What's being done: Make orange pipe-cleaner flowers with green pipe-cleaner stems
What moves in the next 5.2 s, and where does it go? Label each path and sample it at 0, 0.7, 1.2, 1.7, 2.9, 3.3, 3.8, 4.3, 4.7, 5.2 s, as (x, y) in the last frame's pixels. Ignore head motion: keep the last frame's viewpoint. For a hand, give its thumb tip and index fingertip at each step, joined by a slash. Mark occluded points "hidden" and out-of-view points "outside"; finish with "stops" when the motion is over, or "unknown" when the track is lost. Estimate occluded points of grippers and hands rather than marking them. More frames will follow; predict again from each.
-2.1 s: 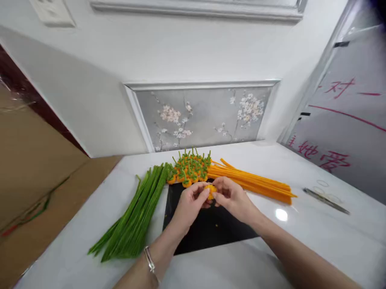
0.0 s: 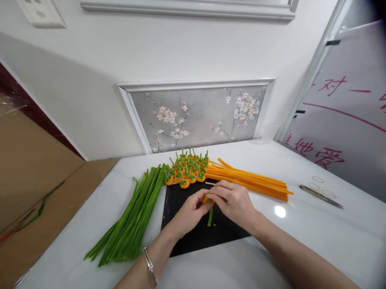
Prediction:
orange pipe-cleaner flower with green stem: (207, 200) (207, 198) (207, 198) (206, 196) (207, 198) (209, 201) (208, 199) (210, 207) (210, 203) (209, 203)
left hand: (216, 202)/(218, 200) (212, 200)/(214, 188) (212, 199)/(214, 188) (213, 197)/(209, 194) (212, 199)/(213, 195) (216, 202)/(215, 200) (215, 199)/(213, 197) (216, 206)/(217, 205) (215, 202)/(215, 201) (216, 205)/(215, 197)
right hand: (211, 193)/(207, 195) (215, 188)/(208, 187) (214, 194)/(212, 198) (214, 196)/(209, 201) (213, 195)/(219, 205) (217, 198)/(218, 207) (216, 193)/(212, 199) (216, 200)/(211, 208) (215, 196)/(210, 201) (212, 195)/(211, 198)

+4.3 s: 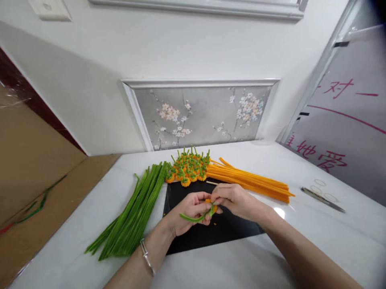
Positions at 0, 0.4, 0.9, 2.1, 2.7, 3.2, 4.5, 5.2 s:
orange pipe-cleaner flower with green stem: (211, 206) (211, 202) (210, 201) (208, 191) (209, 194) (211, 198) (211, 203) (211, 198)
left hand: (217, 204)/(217, 204) (216, 201)/(216, 199) (217, 203)/(216, 196) (209, 189)/(205, 196) (210, 191)/(208, 198) (212, 193)/(211, 199) (215, 193)/(210, 201) (213, 190)/(213, 194)
right hand: (217, 198)/(212, 207) (217, 195)/(211, 200) (213, 194)/(212, 197) (214, 197)/(214, 203) (211, 196)/(211, 192) (219, 196)/(215, 200) (218, 196)/(215, 203) (219, 187)/(216, 195)

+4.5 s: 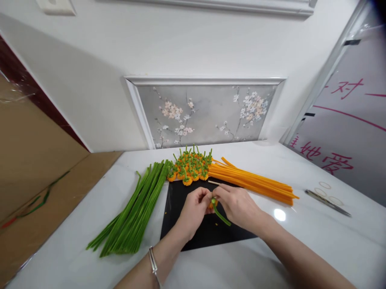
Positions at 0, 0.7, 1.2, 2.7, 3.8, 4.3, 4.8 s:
left hand: (217, 193)/(212, 201) (215, 189)/(215, 194) (211, 190)/(212, 195) (212, 191)/(210, 194) (213, 193)/(212, 196) (215, 193)/(211, 197) (209, 192)/(212, 198)
right hand: (220, 196)/(217, 202) (221, 187)/(218, 194) (218, 191)/(218, 197) (219, 195)/(221, 204) (213, 194)/(215, 195) (218, 193)/(214, 198) (214, 190)/(220, 202)

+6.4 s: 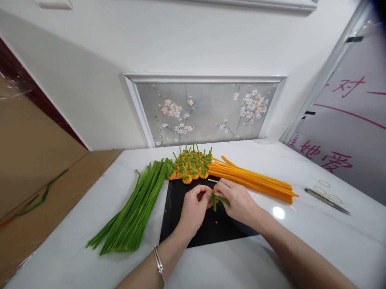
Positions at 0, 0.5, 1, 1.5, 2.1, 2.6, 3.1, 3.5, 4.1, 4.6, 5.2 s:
orange pipe-cleaner flower with green stem: (214, 198) (216, 194) (216, 194) (211, 192) (212, 193) (213, 190) (214, 190) (215, 196) (211, 194) (216, 193) (214, 198)
left hand: (215, 191)/(214, 195) (218, 193)/(213, 188) (218, 194)/(215, 192) (212, 191)/(213, 187) (214, 191)/(211, 190) (212, 190)/(209, 191) (214, 189)/(211, 189) (218, 194)/(216, 195) (212, 191)/(211, 191) (213, 194)/(218, 195) (217, 193)/(215, 195)
right hand: (221, 193)/(218, 198) (222, 189)/(217, 191) (220, 189)/(217, 192) (211, 197)/(216, 204) (215, 195)/(214, 199) (215, 189)/(216, 193) (216, 191)/(213, 189) (219, 193)/(216, 194) (217, 190)/(215, 191) (217, 195)/(221, 202) (221, 191)/(216, 197)

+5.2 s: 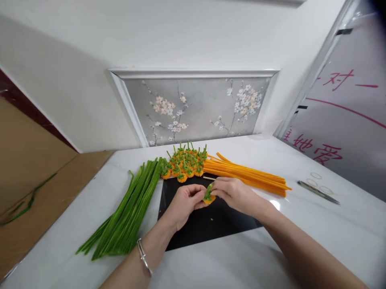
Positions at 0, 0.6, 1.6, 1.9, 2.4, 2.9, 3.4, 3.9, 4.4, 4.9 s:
orange pipe-cleaner flower with green stem: (209, 197) (212, 195) (206, 187) (206, 185) (207, 186) (206, 188) (207, 190) (209, 194) (209, 188) (208, 188)
left hand: (211, 192)/(209, 194) (210, 192)/(212, 197) (206, 183)/(205, 185) (205, 182)/(205, 181) (208, 187)/(206, 182) (206, 183)/(204, 181) (207, 184)/(207, 185) (209, 187)/(210, 190) (209, 186)/(209, 181) (208, 187)/(208, 182)
right hand: (215, 189)/(210, 195) (223, 195)/(218, 199) (214, 190)/(213, 194) (213, 186)/(212, 190) (212, 184)/(213, 183) (210, 191)/(209, 181) (214, 187)/(211, 187) (217, 188)/(209, 192) (215, 185)/(212, 185) (217, 187)/(212, 183)

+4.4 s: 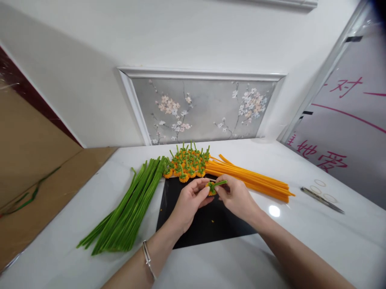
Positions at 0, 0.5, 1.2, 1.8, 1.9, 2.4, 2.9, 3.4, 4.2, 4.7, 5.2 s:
orange pipe-cleaner flower with green stem: (212, 189) (211, 189) (210, 188) (203, 181) (205, 181) (208, 184) (211, 184) (210, 186) stops
left hand: (211, 187)/(212, 182) (210, 188)/(210, 183) (205, 189)/(211, 183) (207, 187)/(204, 174) (202, 183)/(202, 173) (207, 186)/(206, 176) (213, 191)/(212, 178) (214, 192)/(210, 182) (217, 194)/(212, 186) (216, 193)/(212, 184) (214, 191)/(213, 181)
right hand: (218, 186)/(214, 186) (219, 188)/(214, 184) (217, 191)/(217, 197) (219, 188)/(215, 191) (223, 188)/(214, 189) (216, 193)/(216, 203) (216, 181)/(217, 183) (215, 182)/(216, 182) (216, 188)/(217, 185) (214, 186)/(214, 186) (216, 185)/(211, 186)

